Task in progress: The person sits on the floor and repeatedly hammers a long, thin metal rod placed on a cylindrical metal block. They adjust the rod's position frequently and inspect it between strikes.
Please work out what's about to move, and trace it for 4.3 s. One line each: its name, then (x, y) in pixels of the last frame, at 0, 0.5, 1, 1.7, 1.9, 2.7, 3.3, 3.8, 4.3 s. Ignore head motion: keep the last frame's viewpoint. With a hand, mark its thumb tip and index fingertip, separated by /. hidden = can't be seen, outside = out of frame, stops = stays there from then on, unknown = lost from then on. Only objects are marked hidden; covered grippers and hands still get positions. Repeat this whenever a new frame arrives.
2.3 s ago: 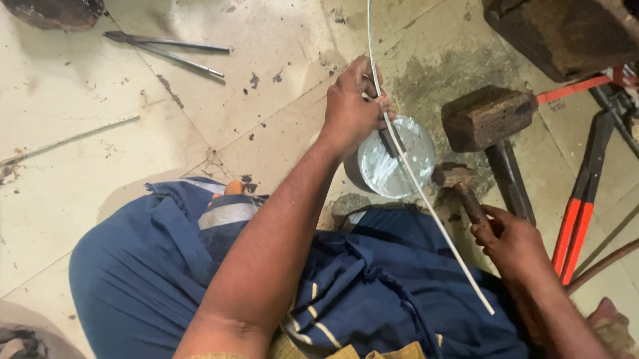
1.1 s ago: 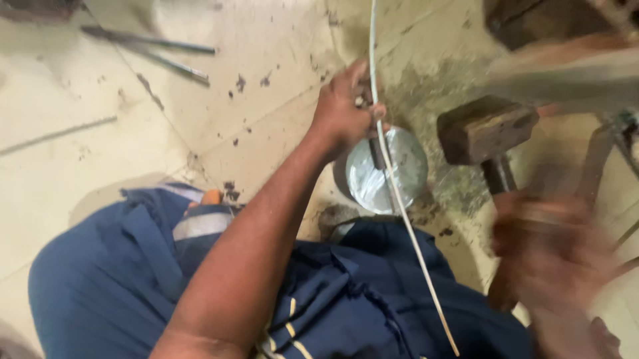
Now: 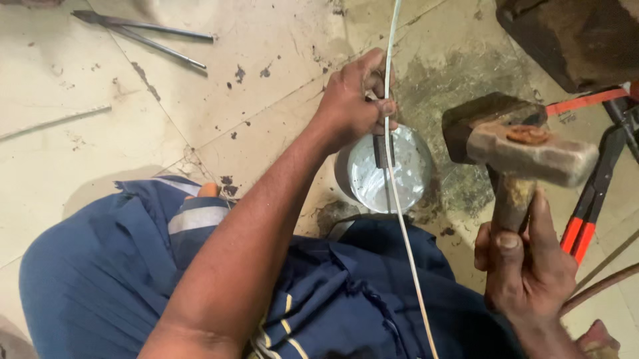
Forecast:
long thin silver metal rod: (387, 135) (377, 125) (374, 123) (377, 115) (377, 118) (383, 123) (393, 119) (390, 123) (389, 125)
small hammer with light wooden handle: (514, 199) (451, 200) (435, 209) (435, 209) (435, 209) (435, 209) (442, 213) (471, 184) (628, 223)
left hand: (385, 103)/(378, 47) (377, 107)/(374, 57) (374, 105)/(374, 61) (383, 85)/(377, 67) (384, 82)/(376, 74) (391, 81)/(378, 71) (405, 84)/(398, 54) (400, 78)/(386, 68) (393, 87)/(385, 58)
right hand: (511, 238)/(542, 195) (462, 209)/(439, 214) (399, 228)/(406, 201) (388, 222)/(389, 188) (389, 222)/(391, 189) (390, 225)/(394, 192) (446, 227)/(461, 203) (467, 205)/(479, 162) (471, 248)/(483, 207)

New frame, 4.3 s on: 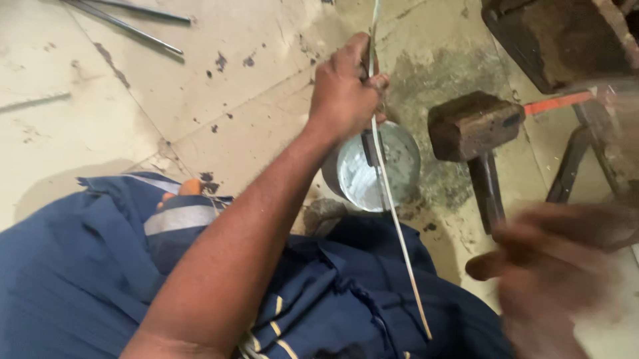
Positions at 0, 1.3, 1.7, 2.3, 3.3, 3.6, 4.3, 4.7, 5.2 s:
long thin silver metal rod: (373, 120) (367, 115) (361, 116) (352, 114) (474, 97) (536, 68) (522, 154) (410, 157) (353, 49)
small hammer with light wooden handle: (594, 219) (417, 185) (421, 172) (412, 178) (461, 250) stops
left hand: (379, 81)/(371, 51) (376, 84)/(367, 45) (367, 89)/(358, 57) (362, 88)/(349, 56) (493, 160)/(467, 143) outside outside (416, 177)/(455, 101) (363, 26)/(365, 32)
right hand: (450, 242)/(461, 202) (431, 219)/(431, 192) (424, 206)/(434, 167) (412, 197)/(424, 148) (452, 294)/(443, 228) (406, 239)/(419, 203) (421, 274)/(421, 255) (455, 320)/(459, 293) (435, 225)/(434, 192)

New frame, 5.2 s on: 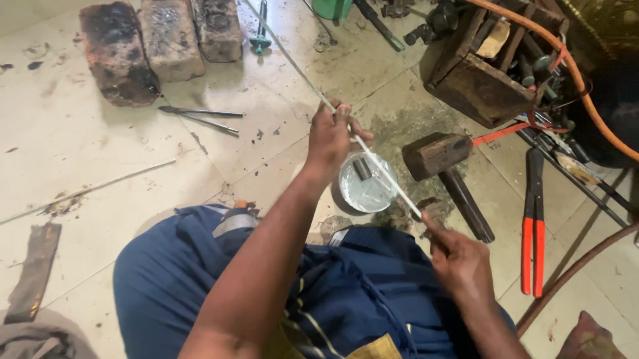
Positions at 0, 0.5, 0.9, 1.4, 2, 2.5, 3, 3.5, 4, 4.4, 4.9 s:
long thin silver metal rod: (341, 120) (332, 121) (329, 127) (350, 113) (376, 161) (454, 179) (415, 150) (344, 128) (341, 130) (357, 133) (353, 136)
left hand: (346, 106)/(348, 109) (337, 122)/(337, 114) (329, 122)/(332, 120) (344, 103)/(349, 94) (371, 170)/(369, 133) (481, 230)/(516, 150) (426, 167)/(406, 94) (355, 137)/(348, 114) (353, 145)/(344, 133) (369, 143)/(355, 130) (362, 143)/(352, 131)
right hand: (433, 240)/(425, 211) (406, 223)/(408, 218) (405, 225)/(407, 221) (448, 241)/(436, 239) (464, 289)/(460, 276) (407, 289)/(393, 284) (429, 299)/(426, 283) (410, 281)/(411, 250) (392, 247)/(392, 223) (402, 245)/(402, 224) (398, 245)/(399, 226)

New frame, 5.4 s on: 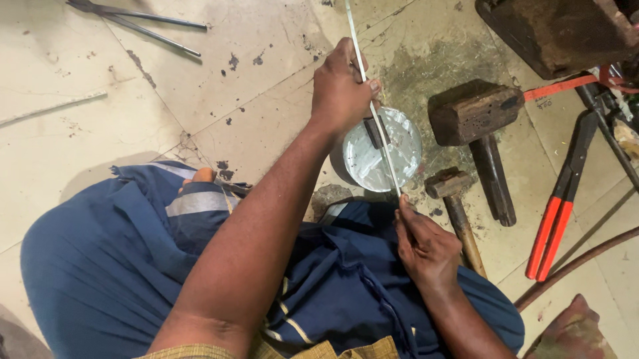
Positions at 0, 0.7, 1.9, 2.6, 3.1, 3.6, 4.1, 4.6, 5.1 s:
long thin silver metal rod: (361, 70) (368, 70) (378, 79) (379, 82) (381, 84) (382, 82) (383, 83) (383, 86) (378, 89)
small hammer with light wooden handle: (459, 219) (459, 219) (464, 221) (450, 170) (423, 176) (434, 176) (441, 176) (502, 177) (568, 246)
left hand: (373, 80)/(359, 66) (381, 80)/(363, 61) (384, 86)/(376, 51) (386, 90)/(375, 45) (386, 93)/(376, 41) (386, 96)/(382, 48) (392, 93)/(384, 36) (386, 98)/(381, 64) (381, 104)/(377, 61)
right hand: (397, 216)/(403, 197) (405, 215)/(410, 196) (452, 224)/(469, 202) (443, 191)/(466, 146) (426, 200)/(436, 158) (432, 201)/(445, 164) (455, 212)/(467, 179) (484, 212)/(500, 186) (516, 234)/(520, 227)

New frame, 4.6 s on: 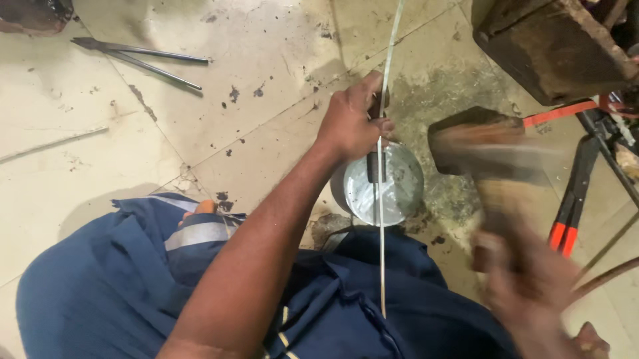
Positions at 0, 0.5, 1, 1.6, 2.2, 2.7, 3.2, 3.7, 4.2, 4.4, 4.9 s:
long thin silver metal rod: (382, 110) (378, 113) (371, 114) (368, 115) (366, 115) (357, 115) (343, 113) (341, 101) (339, 90) stops
small hammer with light wooden handle: (504, 204) (574, 276) (424, 214) (513, 203) (416, 202) (447, 207) (430, 249) (449, 241) stops
left hand: (386, 122)/(381, 89) (381, 128)/(377, 86) (378, 125)/(366, 75) (375, 124)/(364, 77) (369, 123)/(368, 80) (362, 126)/(357, 94) (351, 124)/(344, 106) (357, 118)/(346, 99) (360, 124)/(349, 98) (360, 122)/(347, 100) (355, 122)/(341, 101)
right hand: (486, 240)/(502, 213) (520, 262)/(524, 254) (431, 239)/(437, 205) (481, 234)/(495, 198) (418, 238)/(431, 197) (437, 234)/(459, 193) (425, 236)/(420, 222) (400, 251)/(402, 227) (399, 235)/(400, 213) stops

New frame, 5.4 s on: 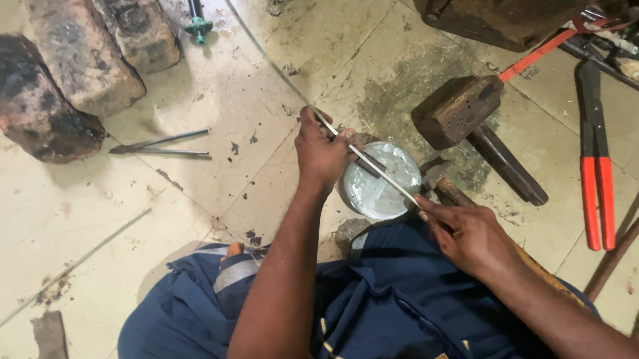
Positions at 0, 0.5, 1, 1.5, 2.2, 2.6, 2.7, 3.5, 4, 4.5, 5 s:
long thin silver metal rod: (319, 117) (352, 111) (359, 108) (362, 109) (366, 108) (369, 108) (370, 106) (360, 111) (359, 116) (357, 116) (354, 119)
small hammer with light wooden handle: (467, 206) (473, 196) (472, 197) (546, 140) (464, 181) (616, 200) (426, 202) (557, 169) (630, 205) (468, 182) (437, 173)
left hand: (346, 131)/(327, 121) (369, 119)/(346, 96) (378, 113)/(341, 80) (378, 112)/(340, 74) (381, 114)/(343, 72) (383, 113)/(346, 74) (386, 111)/(349, 72) (373, 122)/(351, 91) (371, 129)/(344, 88) (369, 129)/(340, 92) (369, 126)/(336, 88)
right hand: (425, 224)/(415, 196) (464, 223)/(480, 170) (472, 198)/(470, 179) (536, 187)/(540, 147) (485, 217)/(474, 177) (503, 207)/(498, 163) (462, 224)/(451, 188) (532, 208)/(524, 197) (521, 214)/(517, 194) (466, 211)/(460, 170) (462, 211)/(458, 174)

